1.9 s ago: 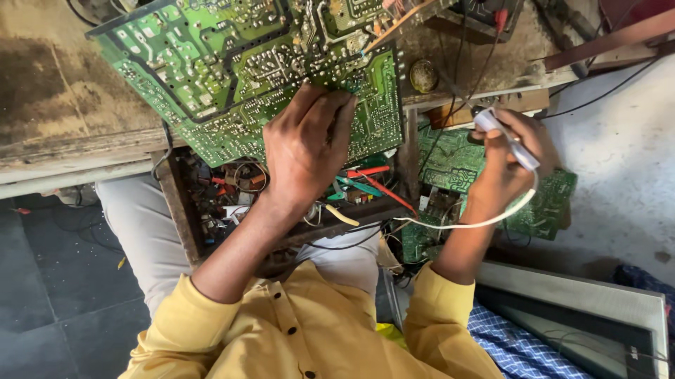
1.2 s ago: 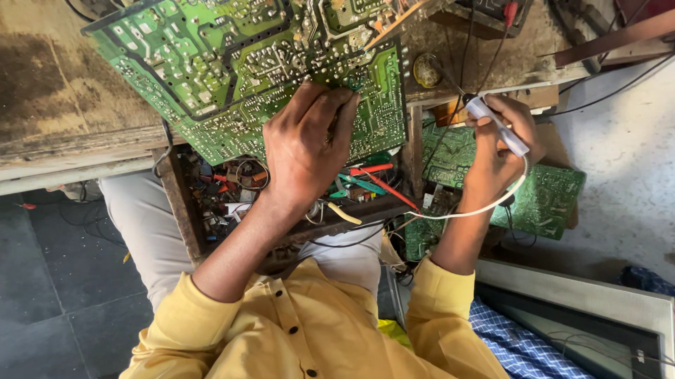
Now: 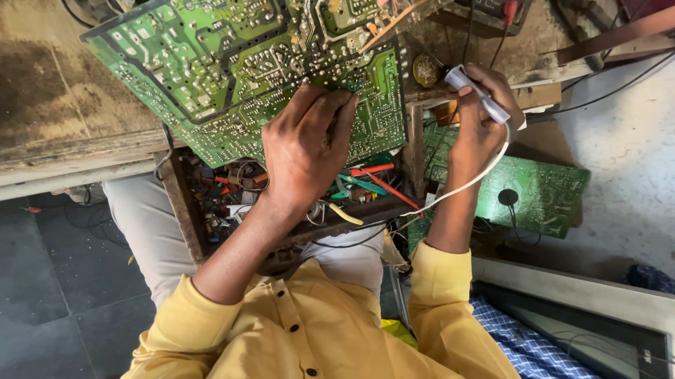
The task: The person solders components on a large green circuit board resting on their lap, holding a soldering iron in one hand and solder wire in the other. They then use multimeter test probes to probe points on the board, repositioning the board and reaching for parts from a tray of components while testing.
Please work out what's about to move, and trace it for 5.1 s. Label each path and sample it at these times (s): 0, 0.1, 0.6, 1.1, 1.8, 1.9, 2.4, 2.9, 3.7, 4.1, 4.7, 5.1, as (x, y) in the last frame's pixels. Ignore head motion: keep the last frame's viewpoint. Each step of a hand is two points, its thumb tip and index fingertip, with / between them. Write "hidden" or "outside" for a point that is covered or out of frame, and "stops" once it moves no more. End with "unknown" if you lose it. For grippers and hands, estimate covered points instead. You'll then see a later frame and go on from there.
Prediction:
soldering iron with pale lavender handle: (460, 80) (460, 80) (481, 97) (449, 153) (438, 154) (432, 154) (423, 165) (428, 164) (435, 163) (436, 163) (539, 154) (545, 60)
left hand: (353, 100)/(344, 100) (355, 100)/(346, 100) (325, 108)/(316, 108) (266, 133)/(256, 133) (239, 134)/(231, 132) (237, 133)/(228, 131) (235, 132)/(224, 131) (237, 134)/(225, 132) (233, 138)/(222, 137) (234, 138)/(223, 137) (244, 139)/(232, 139) (252, 184)/(242, 179)
right hand: (465, 88)/(471, 70) (464, 85)/(471, 68) (485, 119)/(493, 93) (433, 208)/(437, 180) (391, 216)/(396, 181) (375, 221)/(385, 184) (339, 243)/(364, 203) (355, 247)/(381, 205) (364, 239)/(378, 201) (367, 237)/(380, 200) (527, 221)/(547, 195) (538, 97)/(546, 73)

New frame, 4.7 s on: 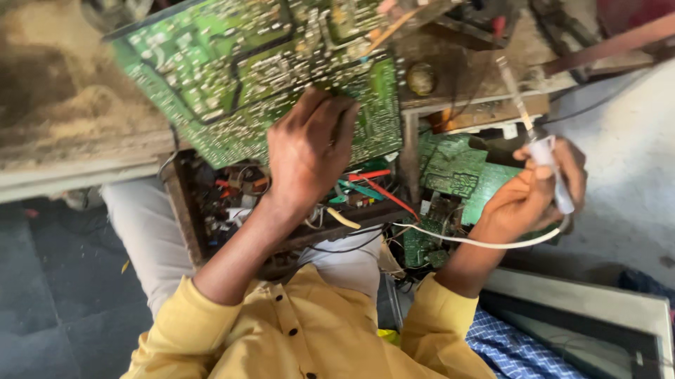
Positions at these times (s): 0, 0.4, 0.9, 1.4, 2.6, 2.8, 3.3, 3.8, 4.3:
soldering iron with pale lavender handle: (539, 147) (540, 67) (511, 57) stops
large green circuit board: (276, 76) (276, 76) (247, 96) (197, 91) (175, 80) (178, 78) (176, 74) (172, 70) (170, 70)
left hand: (354, 107)/(347, 107) (365, 135)/(360, 131) (319, 155)/(317, 144) (248, 181)/(245, 168) (207, 191)/(208, 148) (208, 191)/(207, 151) (207, 186)/(208, 153) (208, 184)/(206, 148) (202, 184)/(200, 150)
right hand: (545, 170)/(558, 151) (545, 88)/(551, 69) (391, 154)/(395, 143) (244, 136)/(260, 146) (217, 110)/(220, 106) (215, 117)/(216, 111) (206, 110)/(206, 104) (206, 102)/(207, 93) (204, 105)/(204, 100)

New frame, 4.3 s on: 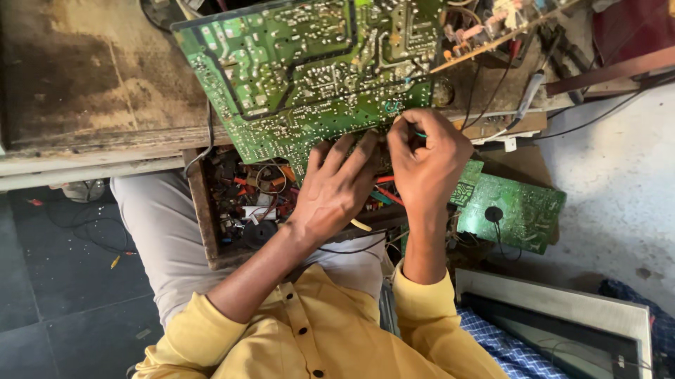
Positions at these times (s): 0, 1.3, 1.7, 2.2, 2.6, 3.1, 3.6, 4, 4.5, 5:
large green circuit board: (322, 81) (322, 82) (314, 79) (314, 79) (314, 77) (313, 79) (311, 76) (309, 78) stops
short teal-green wire: (420, 134) (424, 139) (418, 133) (396, 133) (405, 133) (400, 138) (398, 135) (386, 142) (375, 138) (369, 135)
left hand: (368, 180)/(375, 152) (372, 181)/(383, 144) (359, 178)/(367, 149) (357, 177)/(365, 147) (354, 176)/(363, 140) (354, 177)/(365, 138) (349, 176)/(360, 137) (342, 181)/(354, 143) (335, 178)/(345, 141) (332, 178)/(341, 142)
right hand: (401, 118)/(407, 114) (412, 116)/(418, 104) (394, 116)/(401, 109) (386, 109)/(391, 100) (389, 113)/(393, 105) (386, 118)/(395, 105) (383, 119)/(392, 101) (376, 114)/(378, 106) (368, 111)/(368, 101) (363, 112)/(361, 102)

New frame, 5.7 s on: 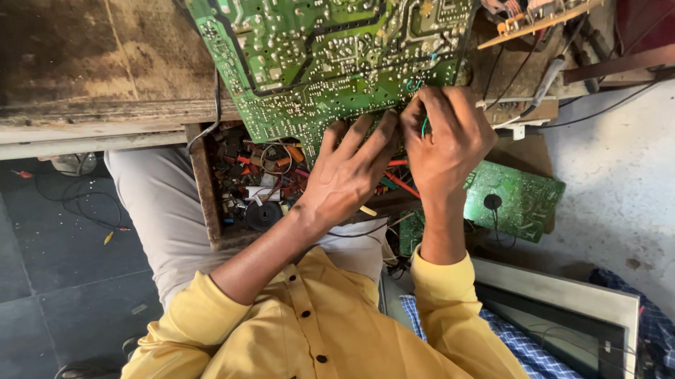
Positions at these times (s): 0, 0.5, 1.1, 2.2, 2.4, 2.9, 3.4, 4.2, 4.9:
large green circuit board: (342, 56) (336, 55) (358, 64) (367, 70) stops
short teal-green wire: (425, 126) (474, 126) hidden hidden hidden hidden hidden hidden hidden
red multimeter test probe: (402, 185) (402, 185) (402, 185) (430, 207) (429, 233) (490, 211) (464, 168) (457, 163) (465, 163)
left hand: (376, 166)/(392, 128) (380, 165)/(397, 123) (438, 178)/(456, 137) (450, 217)/(458, 192) (466, 230)/(465, 221) (447, 215)/(441, 228) (418, 202)/(427, 200) (414, 195)/(428, 193) (412, 195)/(428, 195)
right hand: (419, 99)/(423, 88) (458, 111)/(461, 112) (451, 174)/(455, 166) (470, 213)/(473, 209) (478, 249)/(472, 247) (526, 236)/(537, 213) (520, 165)/(541, 149) (507, 153)/(524, 137) (513, 156)/(525, 139)

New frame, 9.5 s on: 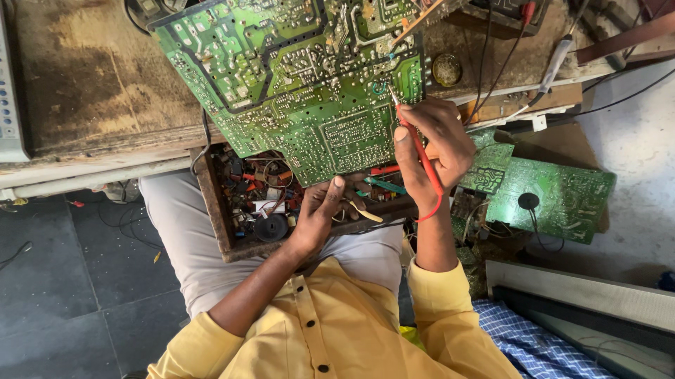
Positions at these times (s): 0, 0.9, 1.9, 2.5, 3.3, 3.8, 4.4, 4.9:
red multimeter test probe: (418, 145) (419, 147) (422, 147) (420, 142) (419, 140) (439, 146) (534, 191) (516, 187)
left hand: (337, 180)/(362, 178) (339, 181)/(364, 179) (340, 181)/(365, 177) (339, 180)/(364, 177) (336, 180)/(362, 178) (334, 181)/(359, 180) (344, 202)/(359, 193) (371, 241)/(381, 229)
right hand: (396, 125)/(404, 107) (398, 124)/(407, 109) (397, 124)/(407, 108) (397, 121)/(408, 104) (399, 122)/(408, 102) (418, 127)/(431, 105) (519, 166)/(537, 156) (489, 177)/(494, 180)

